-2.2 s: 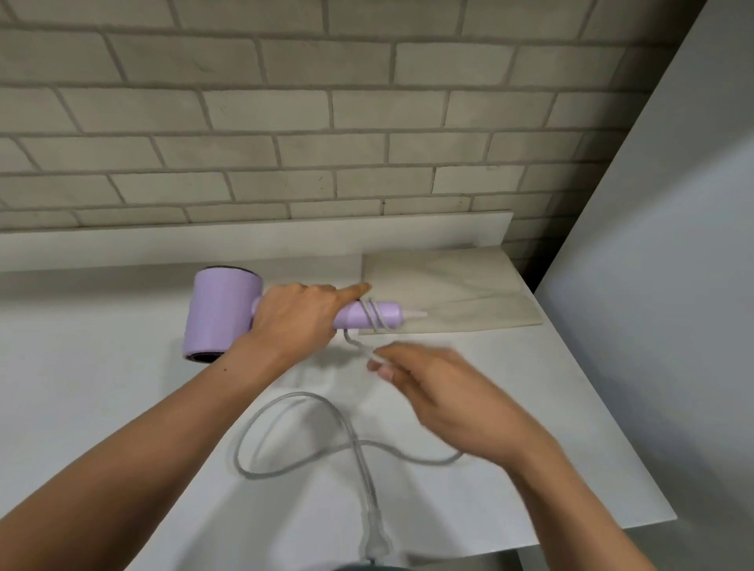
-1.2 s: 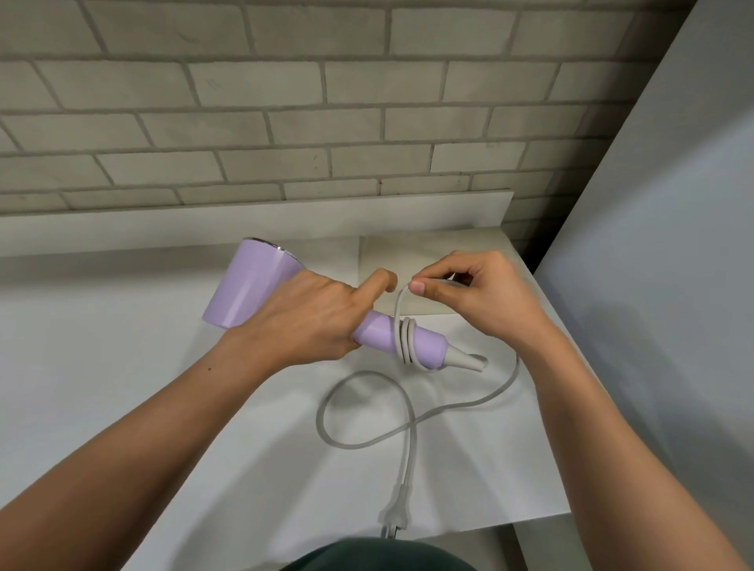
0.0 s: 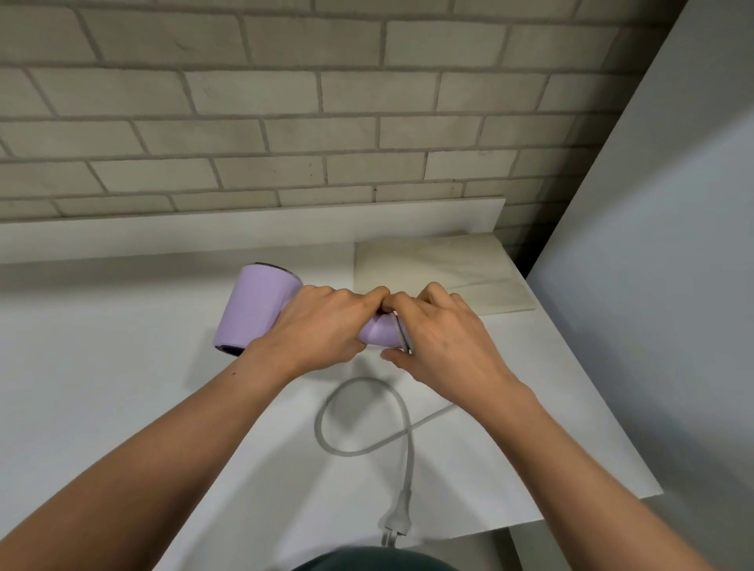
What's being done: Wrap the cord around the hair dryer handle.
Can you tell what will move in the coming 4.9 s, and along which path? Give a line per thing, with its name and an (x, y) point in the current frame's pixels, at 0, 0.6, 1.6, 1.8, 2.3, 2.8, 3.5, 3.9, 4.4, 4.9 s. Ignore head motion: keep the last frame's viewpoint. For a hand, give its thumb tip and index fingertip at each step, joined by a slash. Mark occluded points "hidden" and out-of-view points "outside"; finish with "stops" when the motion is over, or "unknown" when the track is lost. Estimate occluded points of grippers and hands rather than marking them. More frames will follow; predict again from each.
purple hair dryer with gray cord: (312, 320) (349, 308) (348, 298) (328, 252) (339, 255) (361, 298) (317, 263) (342, 323) (343, 345) (315, 256)
left hand: (360, 322)/(375, 303) (330, 267)/(269, 212) (309, 270)/(309, 268) (286, 230)/(275, 234) (311, 237)/(282, 217) (308, 264)/(303, 225) (296, 258)/(247, 234) (319, 318)/(292, 258) (291, 321)/(283, 265) (279, 250)/(251, 244)
right hand: (392, 359)/(396, 314) (428, 338)/(422, 311) (423, 337)/(421, 350) (401, 343)/(383, 333) (468, 275)/(464, 292) (474, 266)/(462, 251) (461, 330)/(439, 330) (493, 212)/(487, 211) (450, 258)/(447, 254) (387, 349)/(368, 340)

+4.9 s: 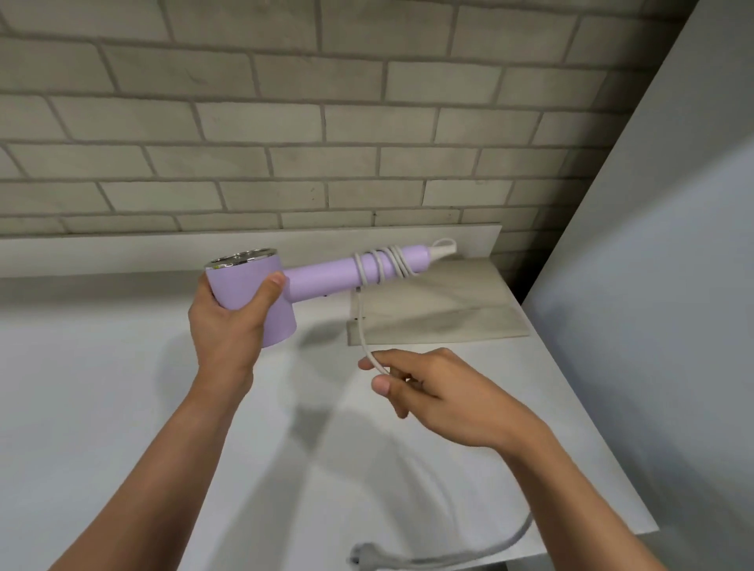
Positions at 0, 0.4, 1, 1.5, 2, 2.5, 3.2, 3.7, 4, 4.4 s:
purple hair dryer with gray cord: (312, 281) (335, 302) (359, 330) (330, 268) (347, 312) (372, 360) (378, 311) (350, 293) (360, 313) (387, 352)
left hand: (277, 276)/(251, 268) (322, 303)/(278, 253) (309, 317)/(308, 277) (287, 256)/(260, 241) (335, 307)/(290, 255) (346, 343)/(330, 283) (331, 295)/(316, 261) (328, 282)/(286, 263) (351, 306)/(307, 264) (372, 342)/(352, 280)
right hand: (379, 376)/(361, 366) (434, 291)/(428, 300) (448, 262)/(439, 254) (377, 370)/(378, 365) (425, 349)/(424, 356) (460, 287)/(445, 276) (407, 366)/(397, 359) (382, 386)/(364, 367) (410, 377)/(386, 380) (455, 299)/(443, 294)

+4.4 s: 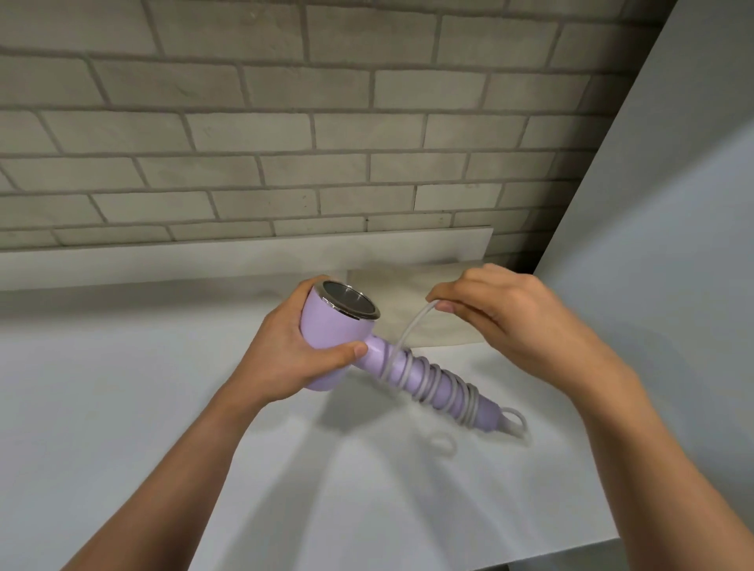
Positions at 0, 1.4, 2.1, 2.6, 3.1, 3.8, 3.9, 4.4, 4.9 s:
purple hair dryer with gray cord: (377, 357) (346, 297) (358, 331) (386, 356) (390, 360) (375, 349) (379, 354) (375, 352) (368, 364)
left hand: (362, 347)/(342, 286) (323, 289)/(288, 276) (347, 322)/(309, 285) (371, 346)/(340, 289) (383, 352)/(354, 300) (368, 340)/(345, 296) (370, 343)/(351, 290) (393, 321)/(373, 268) (314, 360)/(314, 335)
right hand: (442, 302)/(431, 297) (380, 406)/(356, 380) (381, 337)/(389, 333) (398, 301)/(423, 254) (385, 306)/(414, 297) (382, 394)/(376, 320) (382, 391)/(377, 326) (360, 377)/(366, 345) (350, 371)/(356, 360)

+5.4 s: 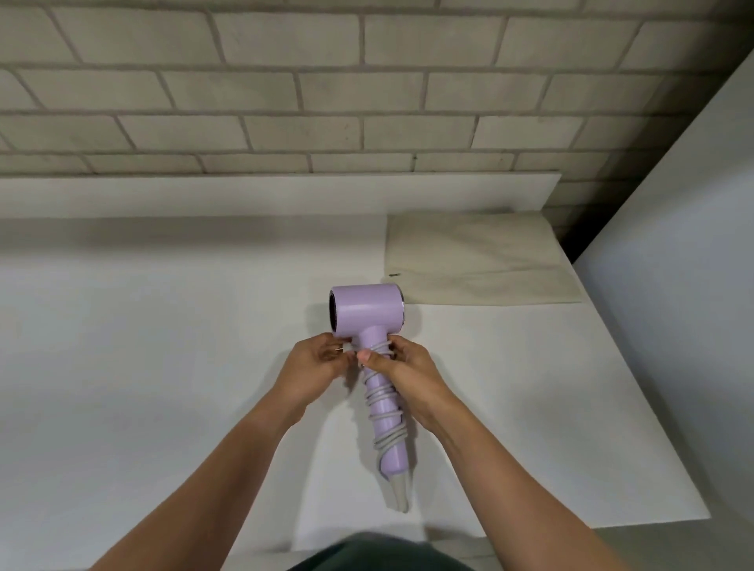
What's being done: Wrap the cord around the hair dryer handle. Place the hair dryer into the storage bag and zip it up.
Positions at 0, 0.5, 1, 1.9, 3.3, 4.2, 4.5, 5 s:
purple hair dryer with gray cord: (375, 351) (374, 355) (367, 355) (367, 378) stops
beige zippered storage bag: (477, 259) (477, 259) (477, 259) (474, 260) (517, 338) (499, 328) (498, 322) (508, 342)
left hand: (352, 360)/(356, 344) (354, 355)/(350, 346) (341, 358)/(335, 346) (413, 285)/(421, 273) (409, 363)/(416, 341) (389, 345)/(414, 337) (410, 366)/(408, 358) (416, 345)/(423, 354)
right hand: (358, 354)/(362, 349) (358, 351)/(365, 355) (350, 351)/(363, 360) (560, 289)/(538, 259) (499, 387)/(499, 386) (494, 376)/(500, 377) (586, 398)/(596, 410) (597, 436)/(608, 406)

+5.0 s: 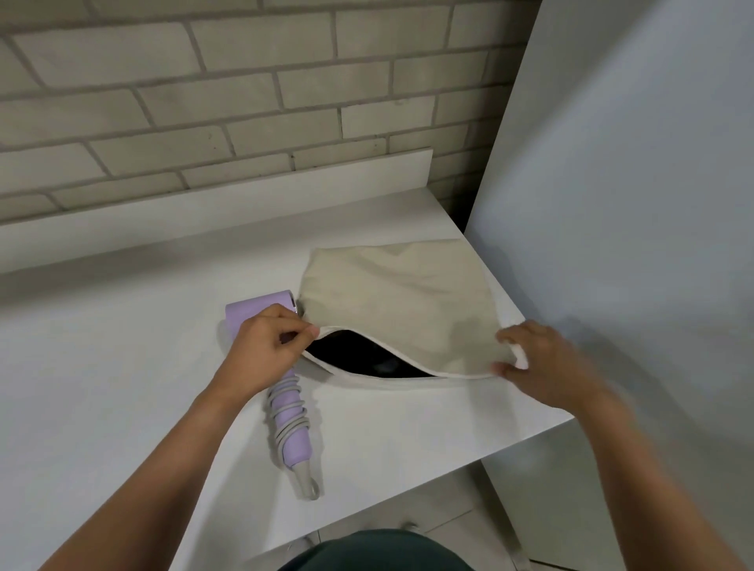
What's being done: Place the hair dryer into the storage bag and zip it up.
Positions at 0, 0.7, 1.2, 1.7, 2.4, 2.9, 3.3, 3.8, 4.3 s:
purple hair dryer with gray cord: (282, 383) (282, 383) (282, 383) (282, 383) (282, 383) (282, 367) (287, 362) (328, 392) (382, 374)
beige zippered storage bag: (403, 308) (389, 312) (392, 303) (396, 301) (395, 298) (391, 300) (382, 297) (380, 296) (365, 292)
left hand: (315, 332)/(320, 338) (286, 297)/(296, 302) (306, 328)/(325, 322) (307, 325)/(329, 315) (331, 315)/(331, 314) (318, 291)/(318, 289) (316, 275)/(318, 272) (304, 271)/(307, 268) (298, 302)/(299, 296)
right hand: (493, 369)/(498, 342) (478, 323)/(484, 318) (505, 338)/(464, 316) (505, 327)/(474, 324) (459, 348)/(458, 329) (253, 360)/(279, 344) (254, 358)/(272, 368) (303, 404)/(321, 412) (361, 359)/(360, 391)

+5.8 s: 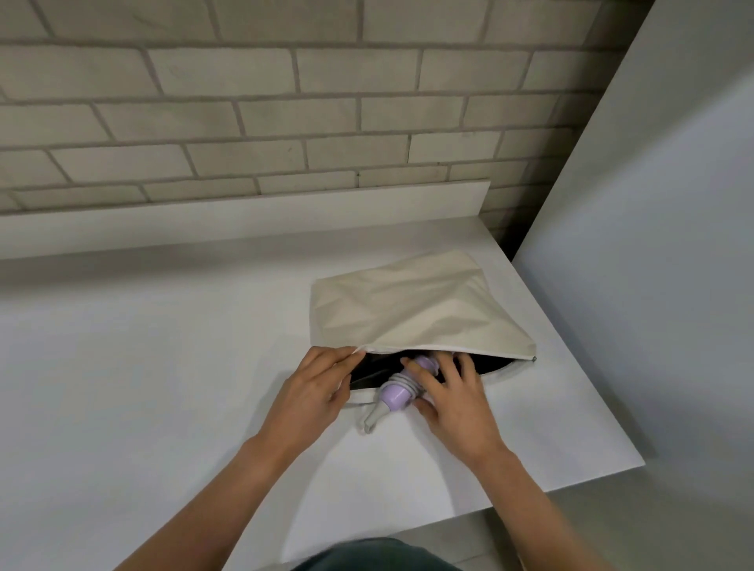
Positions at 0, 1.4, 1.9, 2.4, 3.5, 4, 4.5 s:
beige zippered storage bag: (412, 318) (399, 309) (393, 317) (394, 321) (398, 326) (398, 330) (392, 338)
left hand: (344, 379)/(360, 350) (310, 350)/(329, 321) (300, 380)/(324, 369) (415, 385)/(397, 383) (411, 387)/(416, 389) (387, 396)/(392, 398) (278, 388)/(281, 388)
right hand: (422, 399)/(413, 360) (485, 381)/(468, 359) (505, 367)/(497, 358) (497, 362)/(492, 355) (516, 401)/(517, 397) (409, 399)/(406, 394) (431, 402)/(432, 400)

